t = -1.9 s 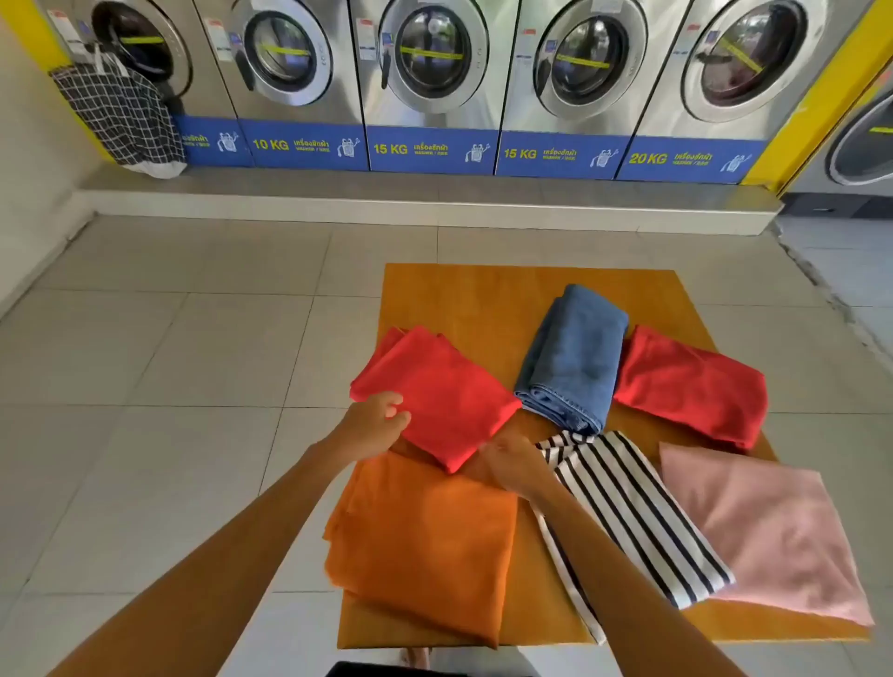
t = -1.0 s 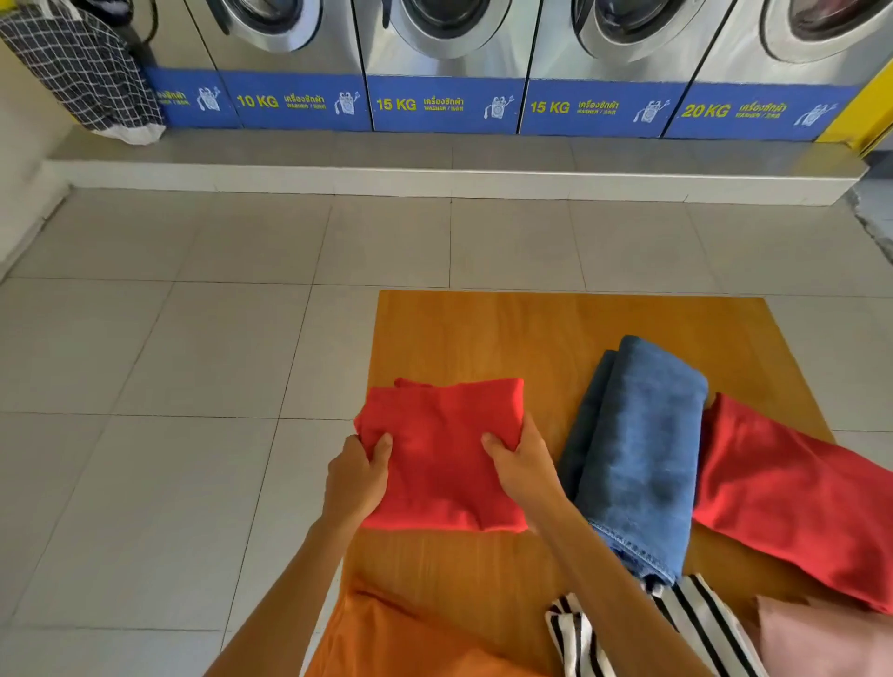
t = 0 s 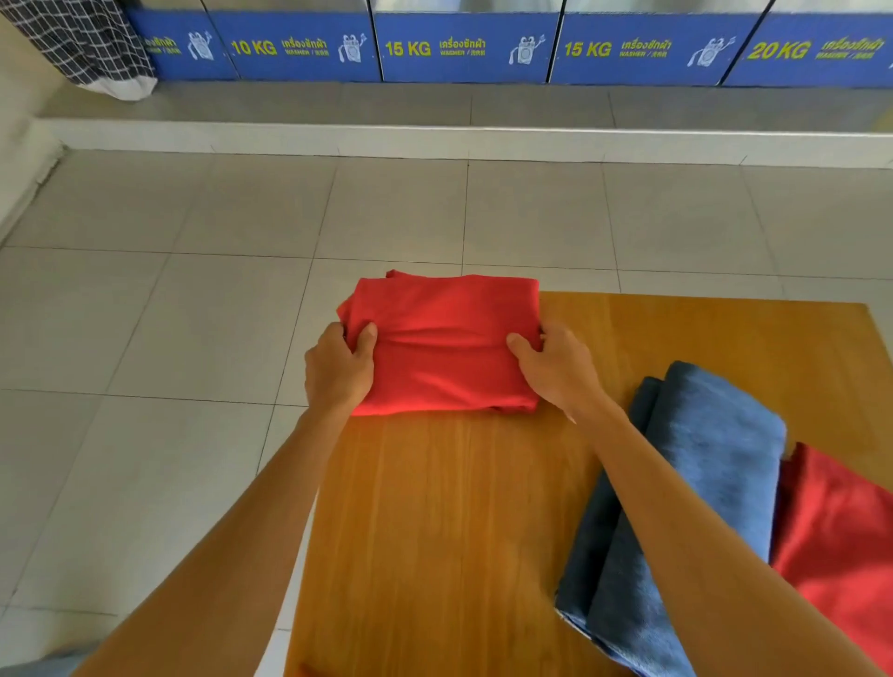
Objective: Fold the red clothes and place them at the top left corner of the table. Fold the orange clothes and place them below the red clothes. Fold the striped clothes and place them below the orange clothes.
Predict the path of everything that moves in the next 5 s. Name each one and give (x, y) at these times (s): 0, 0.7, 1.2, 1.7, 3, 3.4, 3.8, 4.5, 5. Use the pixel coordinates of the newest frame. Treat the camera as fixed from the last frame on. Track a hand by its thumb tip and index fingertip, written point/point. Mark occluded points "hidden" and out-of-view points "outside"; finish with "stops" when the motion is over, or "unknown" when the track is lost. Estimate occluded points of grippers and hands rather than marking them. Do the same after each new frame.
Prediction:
folded orange garment: outside outside outside (417, 588) (420, 494) stops
left hand: (370, 321)/(354, 336) outside/(269, 662) outside (268, 606)/(292, 609) outside outside outside outside outside
right hand: (512, 329)/(527, 322) outside outside (516, 583)/(526, 604) outside outside outside (481, 666)/(520, 635) (473, 675)/(519, 660)

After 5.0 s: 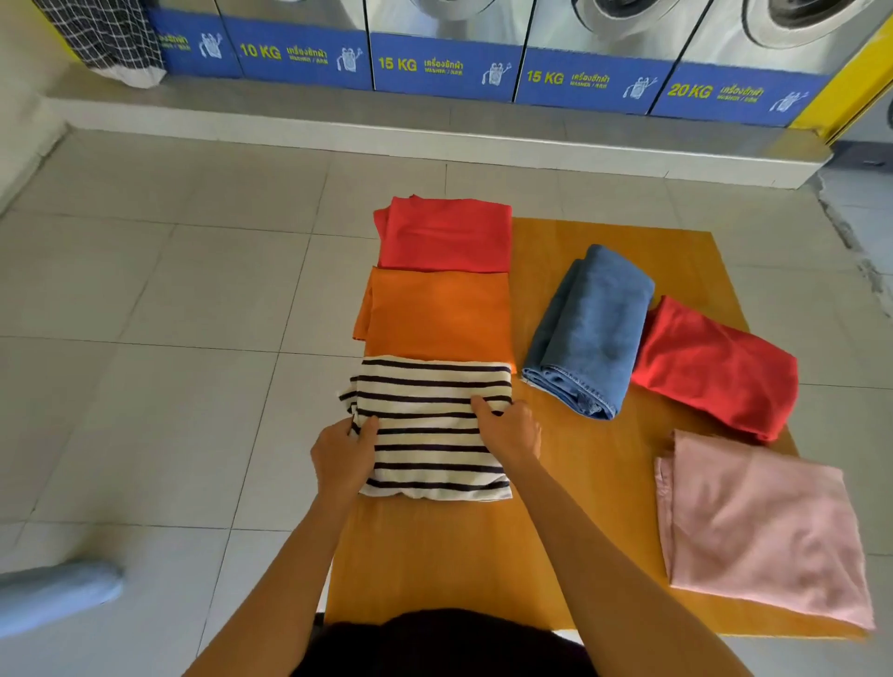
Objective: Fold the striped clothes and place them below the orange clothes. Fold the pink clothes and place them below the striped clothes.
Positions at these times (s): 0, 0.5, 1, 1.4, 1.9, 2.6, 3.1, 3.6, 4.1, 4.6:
folded pink garment: (762, 528) (762, 528) (762, 528) (762, 528) (762, 526) (660, 552) (452, 553) (420, 552) (419, 554) (396, 525)
left hand: (373, 415)/(371, 434) (362, 419)/(349, 408) (535, 478)/(530, 481) (694, 522)/(674, 508) (750, 495)/(696, 482) (652, 518)/(589, 501) (410, 525)/(383, 533) (370, 521)/(356, 543) (378, 525)/(336, 523) (388, 492)/(337, 454)
right hand: (475, 395)/(499, 406) (530, 440)/(524, 459) (597, 476)/(582, 491) (778, 514)/(759, 516) (854, 531)/(868, 546) (718, 529)/(696, 531) (508, 511)/(505, 505) (468, 512)/(488, 504) (468, 517)/(493, 525) (533, 500)/(535, 501)

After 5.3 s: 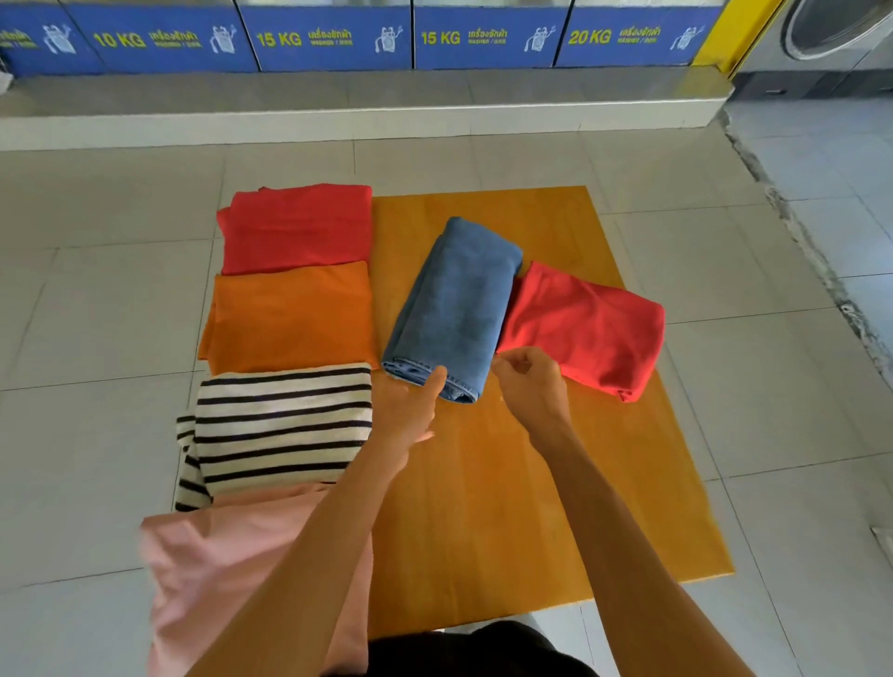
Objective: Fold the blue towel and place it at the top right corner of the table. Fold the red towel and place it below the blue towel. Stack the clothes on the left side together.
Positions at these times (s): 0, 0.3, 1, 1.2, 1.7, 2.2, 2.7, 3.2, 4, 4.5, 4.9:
folded orange garment: (290, 318) (290, 318) (290, 318) (290, 318) (290, 318) (290, 318) (290, 318) (290, 318) (286, 303) (248, 196) (278, 188)
folded blue denim cloth: (453, 307) (454, 296) (463, 213) (461, 207) stops
folded red towel: (586, 328) (586, 328) (586, 328) (586, 328) (586, 328) (560, 321) (468, 289) stops
left hand: (446, 368)/(415, 370) (439, 336)/(434, 360) (395, 206)/(388, 218) (386, 199)/(381, 212) (464, 280)/(446, 266) (508, 299)/(502, 308) (417, 287)/(406, 296) (309, 279)/(296, 271) (234, 292)/(227, 310) (197, 223)/(220, 235) (241, 176)/(240, 201)
right hand: (497, 359)/(499, 357) (490, 255)/(517, 232) (488, 204)/(532, 209) (482, 202)/(526, 209) (560, 234)/(584, 230) (594, 312)/(607, 321) (504, 273)/(521, 278) (430, 252)/(435, 260) (310, 270)/(318, 294) (273, 167)/(272, 172) (355, 198)/(359, 202)

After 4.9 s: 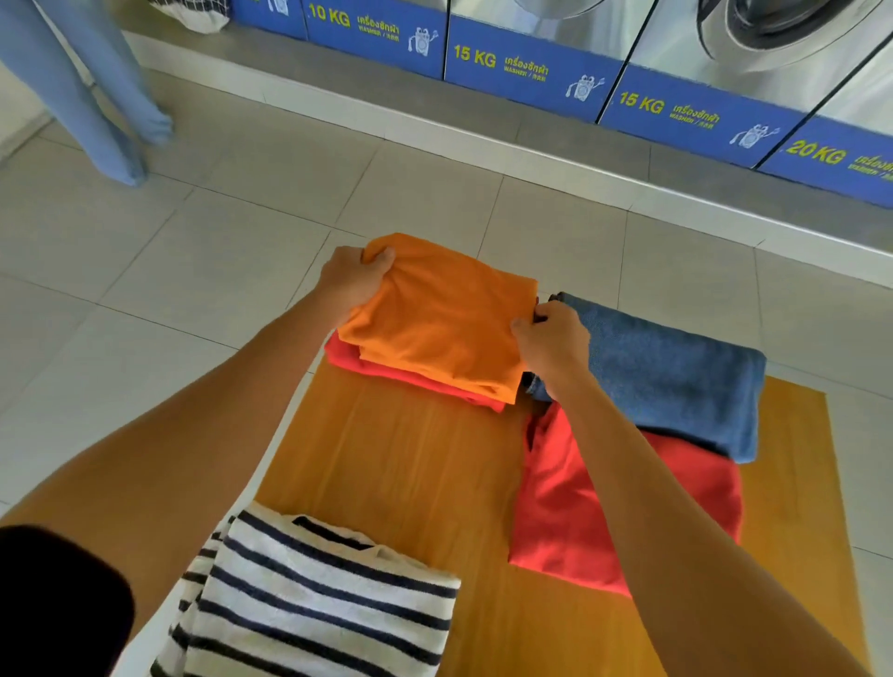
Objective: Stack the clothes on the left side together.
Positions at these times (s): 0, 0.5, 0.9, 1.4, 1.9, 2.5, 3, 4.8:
folded orange garment: (444, 315) (484, 417) stops
black and white striped garment: (318, 603) (318, 603) (322, 643) (345, 613) (428, 328) (448, 297) (446, 312) (443, 382)
left hand: (395, 243)/(380, 263) (348, 277)/(321, 259) (290, 529)/(228, 534) (297, 509)/(263, 505) (386, 215)/(357, 226) (427, 208)/(391, 217) (418, 233)/(375, 233) (342, 669)/outside
right hand: (523, 320)/(526, 329) (522, 345)/(523, 353) (381, 668)/(395, 669) (385, 590)/(417, 547) (496, 306)/(513, 304) (517, 271)/(532, 290) (509, 287)/(527, 296) outside

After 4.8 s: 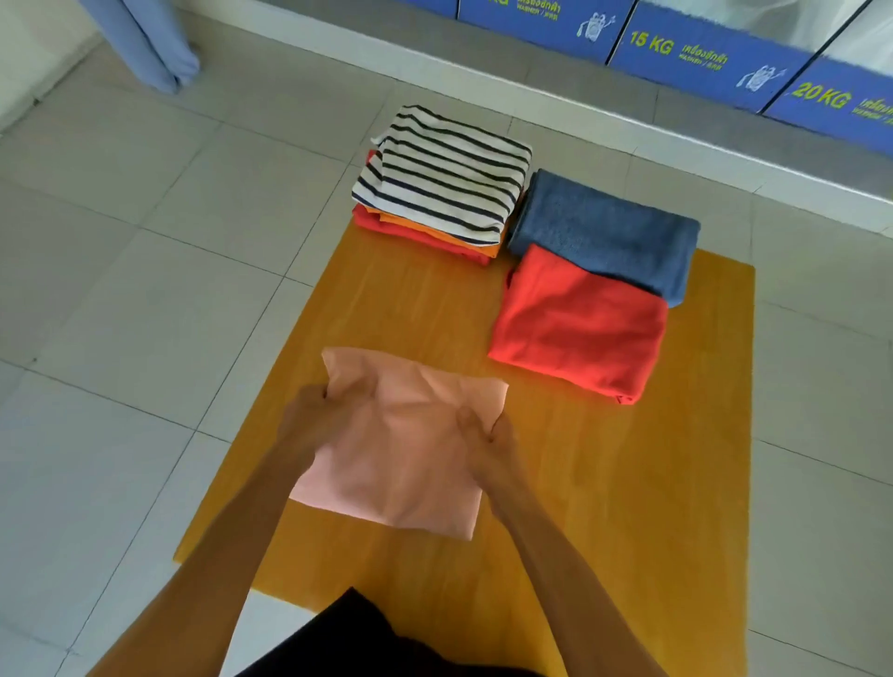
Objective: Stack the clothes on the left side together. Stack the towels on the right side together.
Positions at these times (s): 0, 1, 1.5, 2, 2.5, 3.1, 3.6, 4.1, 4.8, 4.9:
folded pink garment: (402, 441) (452, 130) (436, 141) stops
folded red towel: (580, 324) (580, 324) (580, 324) (578, 326) (543, 354) (474, 129) (450, 149) (435, 153) stops
left hand: (370, 374)/(355, 407) (416, 110)/(396, 144) (408, 108)/(363, 81) (531, 267)/(514, 297) (508, 287)/(492, 314) (405, 47)/(411, 85) (396, 92)/(387, 120) (398, 64)/(386, 109) (381, 68)/(375, 75) (395, 54)/(401, 59)
right hand: (463, 404)/(469, 404) (503, 148)/(505, 177) (547, 174)/(536, 175) (628, 322)/(637, 351) (603, 335)/(597, 349) (559, 91)/(545, 104) (517, 126)/(514, 134) (508, 111)/(536, 96) (458, 124)/(484, 104) (458, 126)/(489, 106)

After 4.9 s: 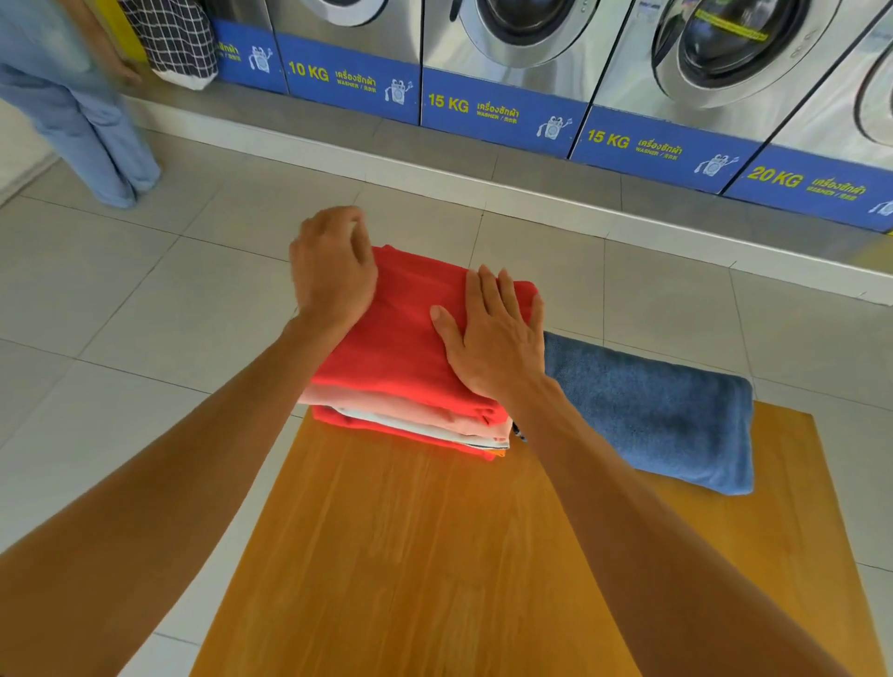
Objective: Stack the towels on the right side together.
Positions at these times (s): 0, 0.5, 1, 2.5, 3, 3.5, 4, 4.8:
left hand: (354, 225)/(362, 226) (422, 306)/(414, 266) (440, 300)/(427, 256) (466, 310)/(459, 270) (434, 292)/(426, 259) (322, 240)/(324, 278) (356, 237)/(351, 256) (301, 269)/(297, 253)
right hand: (441, 302)/(477, 266) (441, 316)/(479, 278) (518, 286)/(538, 267) (472, 359)/(507, 371) (505, 313)/(538, 291) (442, 295)/(463, 261) (394, 319)/(435, 271) (391, 319)/(434, 268)

